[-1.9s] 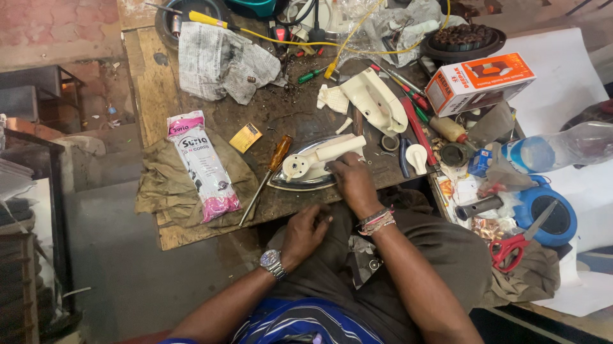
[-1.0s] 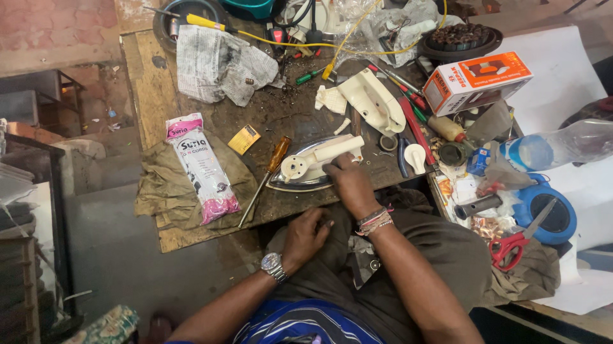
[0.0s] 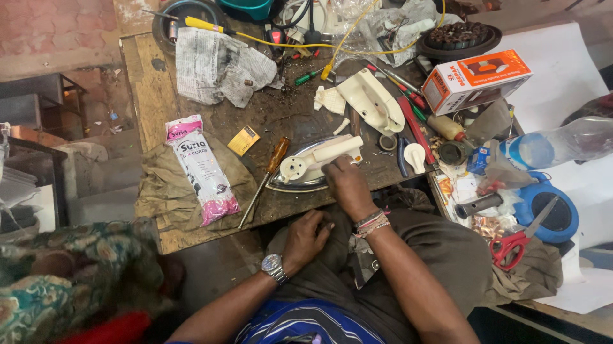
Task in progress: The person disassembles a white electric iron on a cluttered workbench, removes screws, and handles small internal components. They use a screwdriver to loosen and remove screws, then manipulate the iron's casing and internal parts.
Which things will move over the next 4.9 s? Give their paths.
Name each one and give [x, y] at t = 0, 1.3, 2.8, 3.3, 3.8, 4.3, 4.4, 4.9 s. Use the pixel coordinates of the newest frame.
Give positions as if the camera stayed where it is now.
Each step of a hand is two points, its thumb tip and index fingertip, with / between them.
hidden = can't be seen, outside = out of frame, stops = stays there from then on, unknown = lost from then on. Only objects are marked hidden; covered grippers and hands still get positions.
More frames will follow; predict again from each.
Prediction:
small metal screw: hidden hidden [344, 201] [365, 201] [392, 187] [394, 168] [395, 166] [401, 162]
left hand: [331, 226]/[327, 219] [330, 227]/[326, 220] [338, 200]/[340, 202] [360, 200]/[361, 199] [387, 185]/[389, 186] [392, 167]/[395, 166] [391, 165]/[395, 164] [396, 162]/[398, 162]
right hand: [328, 175]/[325, 170] [325, 175]/[326, 170] [348, 205]/[344, 198] [373, 205]/[371, 194] [397, 188]/[398, 183] [397, 167]/[397, 167] [398, 167]/[398, 166] [403, 161]/[403, 160]

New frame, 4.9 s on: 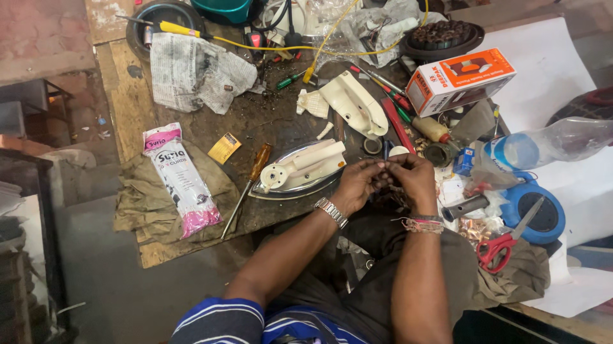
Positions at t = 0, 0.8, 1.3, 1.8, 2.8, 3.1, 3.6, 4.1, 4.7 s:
small metal screw: [386, 164] hidden hidden hidden hidden hidden hidden hidden [349, 175]
left hand: [381, 164]/[383, 164] [310, 189]/[307, 179] [289, 179]/[286, 155] [289, 180]/[286, 156] [289, 181]/[286, 157] [289, 180]/[286, 157] [289, 181]/[286, 157] [289, 180]/[285, 157] [275, 181]/[262, 155]
right hand: [389, 163]/[388, 162] [340, 180]/[342, 173] [318, 175]/[318, 168] [312, 178]/[310, 170] [312, 178]/[310, 170] [309, 181]/[306, 171] [313, 180]/[309, 171] [327, 176]/[329, 170] [369, 173]/[374, 168]

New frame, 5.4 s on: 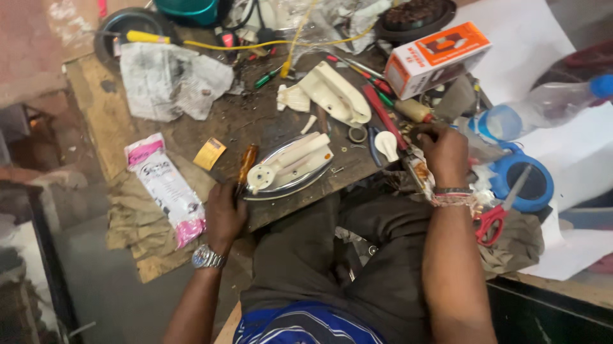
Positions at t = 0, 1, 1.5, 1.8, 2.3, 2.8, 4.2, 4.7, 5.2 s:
small green-handled screwdriver: [265, 79] [265, 79] [265, 79] [272, 71] [317, 175] [319, 173] [306, 170] stops
cream plastic iron casing: [335, 94] [333, 87] [337, 79] [338, 81] [336, 91] stops
left hand: [241, 197]/[236, 180] [272, 205]/[239, 184] [262, 102]/[254, 92] [260, 77]/[260, 73] [304, 184]/[295, 157] [279, 183]/[272, 159] stops
right hand: [419, 139]/[421, 131] [352, 110]/[364, 82] [367, 103]/[370, 77] [362, 105]/[366, 82] [323, 183]/[318, 162] [322, 178]/[326, 169] [305, 173]/[308, 164] stops

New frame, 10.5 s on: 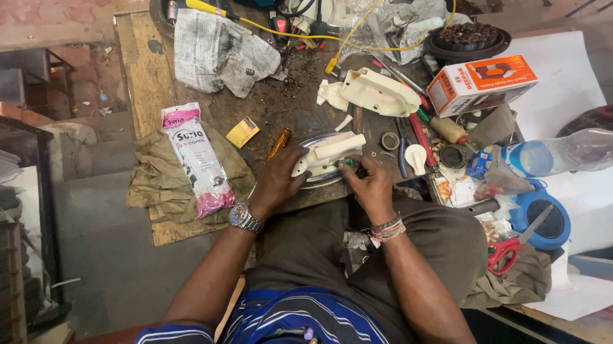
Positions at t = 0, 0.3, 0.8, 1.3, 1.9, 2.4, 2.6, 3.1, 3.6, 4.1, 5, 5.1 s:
small green-handled screwdriver: [347, 161] [348, 161] [350, 162] [354, 163] [372, 177] [402, 134] [390, 132] [379, 127] stops
small metal screw: hidden hidden hidden hidden hidden [364, 175] [364, 175] [364, 174] [354, 185] stops
left hand: [309, 174]/[305, 149] [309, 175]/[306, 150] [309, 175]/[305, 150] [309, 174]/[304, 147] [330, 176]/[341, 173] [332, 199]/[334, 198] [326, 201]/[327, 201] [324, 202]/[328, 199] [336, 186]/[339, 182] [339, 185]/[343, 180] stops
right hand: [342, 165]/[351, 160] [343, 165]/[352, 161] [343, 165]/[354, 161] [353, 166]/[362, 160] [371, 180]/[378, 171] [402, 140]/[412, 133] [388, 138]/[395, 129] [368, 179]/[367, 171] [360, 191]/[364, 182] [358, 191]/[361, 184] [354, 189]/[356, 185] [354, 189]/[356, 187]

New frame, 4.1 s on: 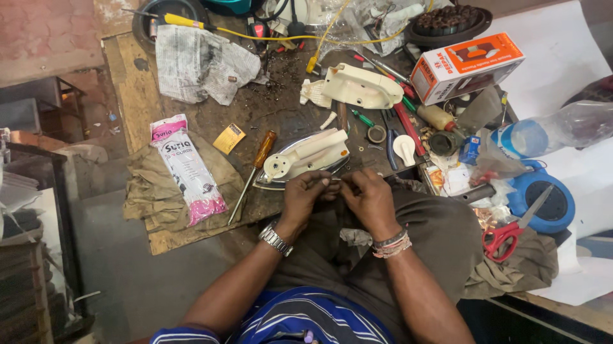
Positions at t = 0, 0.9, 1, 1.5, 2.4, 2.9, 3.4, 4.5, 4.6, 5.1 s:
left hand: [326, 180]/[331, 175] [327, 178]/[331, 174] [327, 178]/[330, 174] [328, 182]/[330, 173] [322, 185]/[328, 188] [318, 184]/[322, 185] [313, 186]/[323, 190] [316, 204]/[322, 204] stops
right hand: [343, 185]/[346, 178] [342, 183]/[343, 179] [342, 183]/[344, 181] [339, 183]/[341, 179] [332, 190]/[329, 178] [328, 189]/[326, 179] [324, 174]/[322, 166] [319, 169]/[317, 162] stops

